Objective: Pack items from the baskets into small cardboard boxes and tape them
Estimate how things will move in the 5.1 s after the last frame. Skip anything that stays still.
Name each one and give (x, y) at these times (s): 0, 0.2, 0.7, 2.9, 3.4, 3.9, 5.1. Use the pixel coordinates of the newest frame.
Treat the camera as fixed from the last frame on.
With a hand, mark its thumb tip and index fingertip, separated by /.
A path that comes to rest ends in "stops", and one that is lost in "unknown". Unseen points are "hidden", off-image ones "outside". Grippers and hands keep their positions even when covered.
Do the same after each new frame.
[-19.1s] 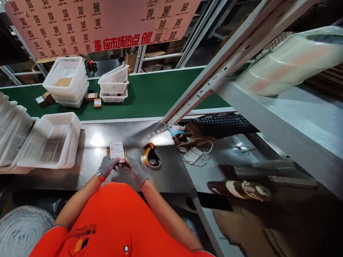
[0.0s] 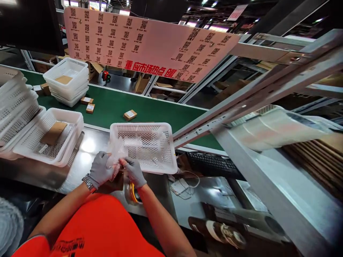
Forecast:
clear bubble wrap bag: (116, 154) (110, 164) (107, 163) (106, 154) (112, 152) stops
small white product box: (122, 154) (122, 154) (122, 154) (122, 166) (114, 171) (106, 171) (105, 172)
left hand: (113, 165)/(113, 156) (102, 163)/(105, 164) (97, 166)/(98, 154) (107, 159)/(107, 165) (116, 169)/(115, 163) unknown

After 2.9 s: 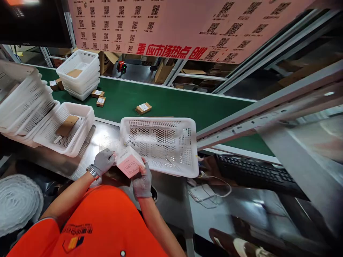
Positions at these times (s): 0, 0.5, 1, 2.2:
small white product box: (130, 162) (120, 166) (111, 165) (110, 166)
left hand: (114, 154)/(114, 160) (122, 165)/(122, 159) unknown
right hand: (141, 164)/(139, 156) (119, 179)/(128, 162) (125, 165)/(122, 160) (127, 164)/(122, 162)

